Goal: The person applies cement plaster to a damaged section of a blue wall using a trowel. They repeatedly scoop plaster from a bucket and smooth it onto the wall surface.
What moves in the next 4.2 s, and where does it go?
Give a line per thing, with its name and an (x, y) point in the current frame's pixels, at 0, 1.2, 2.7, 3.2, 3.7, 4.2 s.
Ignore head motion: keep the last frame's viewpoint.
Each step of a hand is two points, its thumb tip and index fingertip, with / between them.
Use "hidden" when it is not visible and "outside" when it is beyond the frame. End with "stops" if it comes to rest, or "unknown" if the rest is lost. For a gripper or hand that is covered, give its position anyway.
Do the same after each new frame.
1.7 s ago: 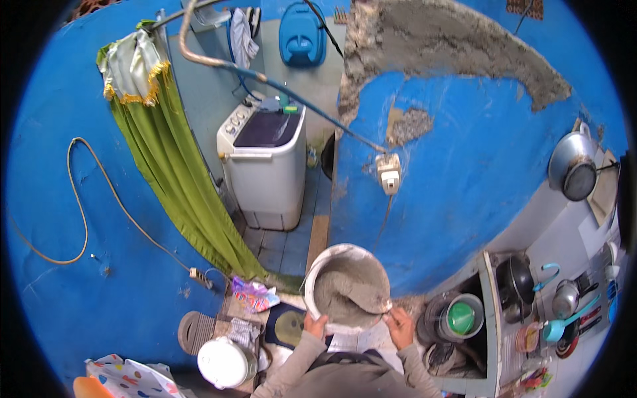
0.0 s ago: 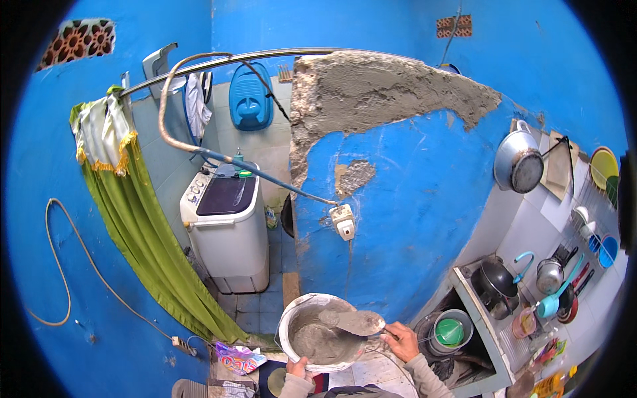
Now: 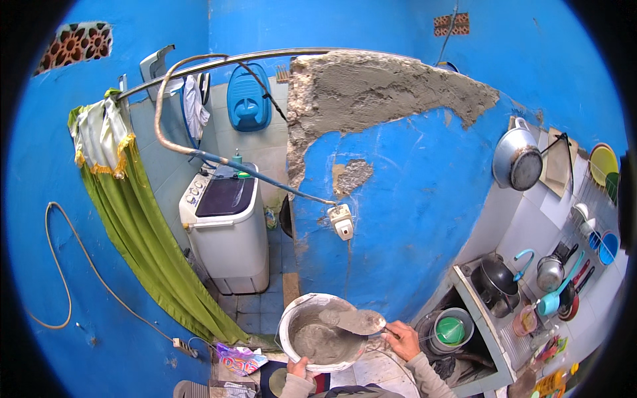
white plaster bucket: (322, 332) (326, 334) (351, 330) (352, 340) (343, 341) (338, 344)
trowel with wooden handle: (358, 321) (409, 242) (404, 280) (414, 114) (426, 136) (406, 121)
left hand: (306, 360)/(298, 349) (309, 364)/(303, 353) (341, 362)/(335, 354) (340, 365)/(341, 364) (331, 368)/(330, 366) (322, 370)/(321, 367)
right hand: (384, 336)/(387, 328) (443, 248)/(436, 237) (431, 282)/(432, 278) (428, 140)/(431, 145) (438, 162)/(440, 170) (425, 146)/(429, 153)

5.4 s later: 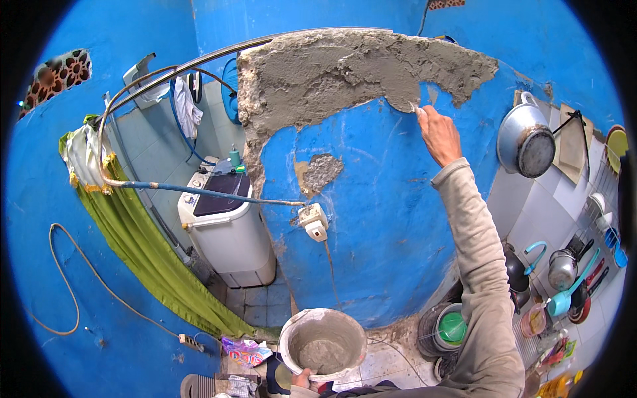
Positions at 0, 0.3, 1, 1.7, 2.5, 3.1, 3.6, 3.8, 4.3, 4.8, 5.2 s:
white plaster bucket: (322, 344) (320, 347) (318, 350) (313, 352) stops
trowel with wooden handle: (400, 88) (410, 97) (361, 106) (379, 119) (393, 111) (379, 97) (349, 107) (362, 100) (390, 104) (394, 103) (383, 91)
left hand: (309, 371)/(308, 363) (305, 373)/(300, 365) (303, 374)/(305, 372) (301, 379)/(294, 370) (298, 377)/(295, 371) stops
right hand: (419, 111)/(426, 117) (427, 124)/(433, 135) (373, 134)/(382, 143) (396, 154)/(403, 162) (417, 143)/(427, 145) (390, 126)/(389, 138) (367, 136)/(376, 142) (378, 131)/(387, 138) (407, 136)/(417, 142) (413, 134)/(423, 140) (399, 119)/(410, 129)

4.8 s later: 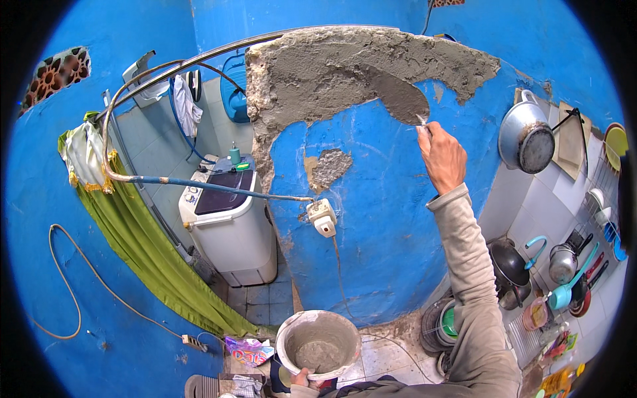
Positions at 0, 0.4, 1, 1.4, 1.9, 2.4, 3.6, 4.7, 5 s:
white plaster bucket: (317, 344) (318, 345) (317, 343) (318, 345) (320, 345) (323, 340) (340, 329) (332, 336) (329, 336)
trowel with wooden handle: (402, 99) (391, 88) (394, 97) (362, 108) (411, 90) (394, 159) (349, 341) (378, 168) (363, 109)
left hand: (306, 369)/(304, 365) (305, 369)/(305, 365) (305, 369)/(305, 364) (304, 370)/(303, 364) (309, 370)/(303, 363) (310, 365)/(307, 362) (330, 361)/(320, 349) (317, 360)/(316, 357) (315, 358)/(313, 357)
right hand: (421, 129)/(430, 135) (407, 115)/(417, 124) (406, 124)/(405, 137) (380, 135)/(388, 143) (426, 118)/(433, 127) (415, 189)/(416, 200) (378, 351)/(373, 343) (420, 201)/(415, 192) (399, 137)/(397, 142)

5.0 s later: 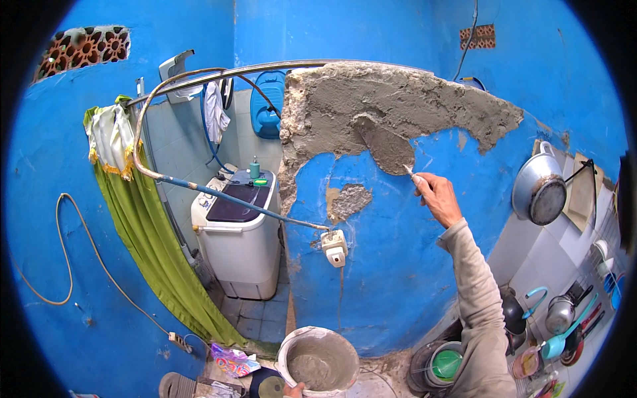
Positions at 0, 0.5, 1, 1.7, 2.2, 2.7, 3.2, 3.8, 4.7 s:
white plaster bucket: (318, 361) (315, 364) (315, 364) (310, 365) (311, 364) (307, 366) stops
trowel with wooden handle: (388, 149) (409, 159) (400, 142) (386, 129) (391, 118) (408, 121) (437, 128) (452, 140) (359, 149)
left hand: (301, 381)/(299, 379) (298, 380)/(296, 379) (297, 379)/(296, 378) (294, 380)/(292, 379) (298, 387)/(295, 384) (291, 382)/(290, 381) (291, 381)/(291, 380) (291, 381)/(291, 381) (290, 391)/(283, 381)
right hand: (418, 181)/(415, 186) (435, 190)/(438, 186) (428, 169)/(432, 169) (422, 153)/(432, 150) (429, 140)/(437, 139) (440, 148)/(445, 146) (460, 156)/(463, 157) (459, 168)/(453, 180) (381, 183)/(388, 186)

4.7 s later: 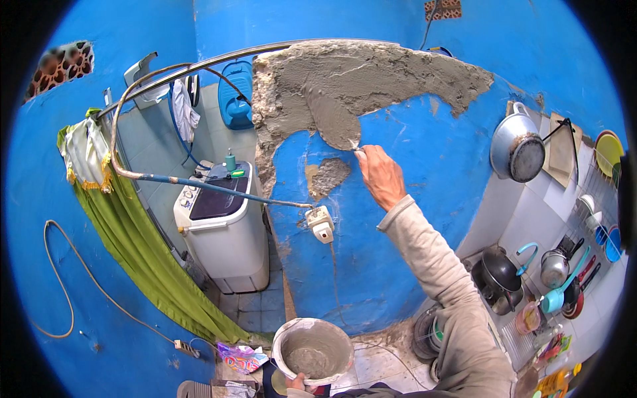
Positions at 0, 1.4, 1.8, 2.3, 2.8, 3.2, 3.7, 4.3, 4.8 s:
white plaster bucket: (313, 351) (351, 356) (359, 371) (352, 392) outside outside (352, 395) outside outside
trowel with wooden handle: (335, 122) (365, 354) (377, 381) outside outside outside outside outside outside
left hand: (302, 375)/(293, 366) (341, 377)/(334, 377) (349, 392)/(343, 391) outside outside outside outside outside outside
right hand: (361, 153)/(368, 156) (394, 360)/(395, 354) (402, 377)/(399, 372) (381, 386)/(388, 376) (377, 397)/(380, 394) outside outside outside outside

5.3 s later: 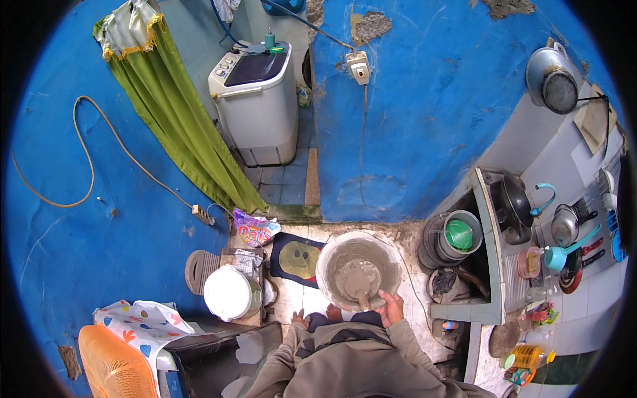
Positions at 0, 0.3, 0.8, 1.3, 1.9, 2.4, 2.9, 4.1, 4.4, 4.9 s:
white plaster bucket: (358, 271) (359, 270) (360, 266) (359, 264) (358, 258) (355, 249) (351, 250) (360, 257) (358, 255) (353, 254)
trowel with wooden handle: (358, 284) (358, 283) (360, 279) (359, 276) (358, 270) (353, 258) (352, 254) (348, 241) (348, 241) (345, 255)
left hand: (311, 320)/(303, 309) (315, 321)/(306, 311) (314, 319)/(302, 305) (309, 321)/(298, 305) (317, 282)/(328, 281) (325, 270)/(339, 266) (330, 277)/(330, 268) (335, 282)/(335, 272) (335, 283)/(333, 271) (333, 283)/(331, 267)
right hand: (383, 292)/(381, 285) (383, 291)/(381, 284) (383, 289)/(381, 282) (382, 287)/(380, 280) (382, 281)/(381, 272) (384, 273)/(381, 265) (392, 259)/(396, 253) (372, 268)/(367, 251) (375, 267)/(367, 247) (377, 273)/(368, 256)

